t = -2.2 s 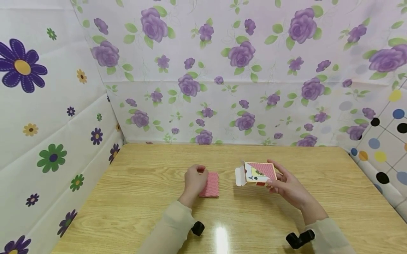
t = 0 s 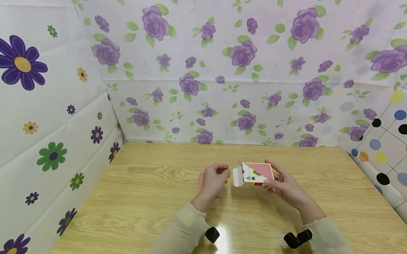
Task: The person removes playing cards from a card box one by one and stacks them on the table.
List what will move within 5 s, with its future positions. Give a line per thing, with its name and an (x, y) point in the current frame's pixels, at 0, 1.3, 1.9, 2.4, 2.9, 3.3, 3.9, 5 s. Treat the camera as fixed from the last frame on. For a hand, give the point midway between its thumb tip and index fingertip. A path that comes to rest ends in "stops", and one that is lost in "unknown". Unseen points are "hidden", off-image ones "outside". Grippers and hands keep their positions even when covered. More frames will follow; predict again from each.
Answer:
left hand: (226, 168) (234, 172) (237, 173) (238, 173) (238, 173) (238, 173) (235, 173) (230, 172)

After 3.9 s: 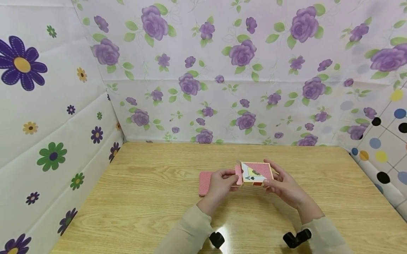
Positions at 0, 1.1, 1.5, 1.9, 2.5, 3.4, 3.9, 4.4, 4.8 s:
red-backed playing card: (239, 174) (237, 174) (236, 174) (236, 173) (235, 173) (232, 173) (230, 173) (227, 174) (223, 176)
left hand: (235, 172) (230, 172) (229, 171) (227, 171) (224, 170) (218, 169) (215, 167) (212, 166) (209, 166)

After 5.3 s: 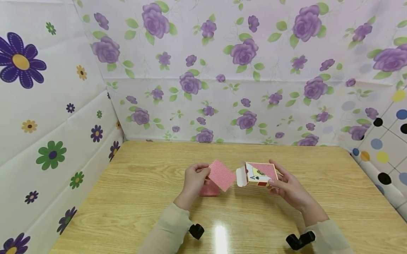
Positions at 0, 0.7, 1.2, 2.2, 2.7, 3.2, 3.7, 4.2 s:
red-backed playing card: (221, 175) (216, 174) (211, 174) (207, 179) (208, 179) (208, 180) (208, 182) (213, 186)

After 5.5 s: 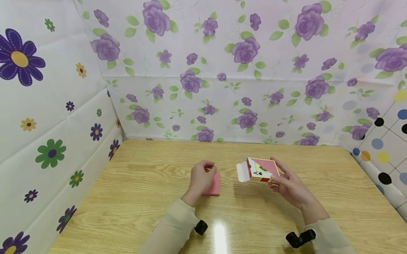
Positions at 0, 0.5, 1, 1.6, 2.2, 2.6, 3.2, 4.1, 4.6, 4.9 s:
red-backed playing card: hidden hidden hidden hidden hidden hidden (243, 170) (239, 170) (236, 169) (234, 167)
left hand: (213, 164) (218, 165) (223, 165) (233, 165) (241, 170) (243, 172) (240, 172) (230, 171) (224, 167) (220, 166)

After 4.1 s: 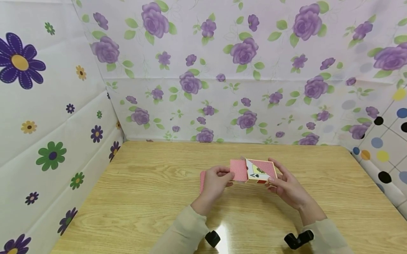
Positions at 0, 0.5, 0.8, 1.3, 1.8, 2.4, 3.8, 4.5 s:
red-backed playing card: (238, 170) (236, 169) (234, 168) (231, 167) (225, 166) (221, 166) (210, 174) (208, 176)
left hand: (230, 171) (224, 168) (220, 167) (215, 165) (211, 164) (207, 163) (199, 160) (198, 161)

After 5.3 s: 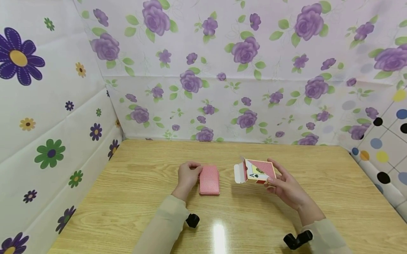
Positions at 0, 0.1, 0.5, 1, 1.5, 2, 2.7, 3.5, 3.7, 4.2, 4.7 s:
left hand: (200, 165) (200, 166) (200, 167) (200, 168) (200, 169) (200, 169) (201, 169) (200, 167) (202, 166) (210, 166) (217, 166)

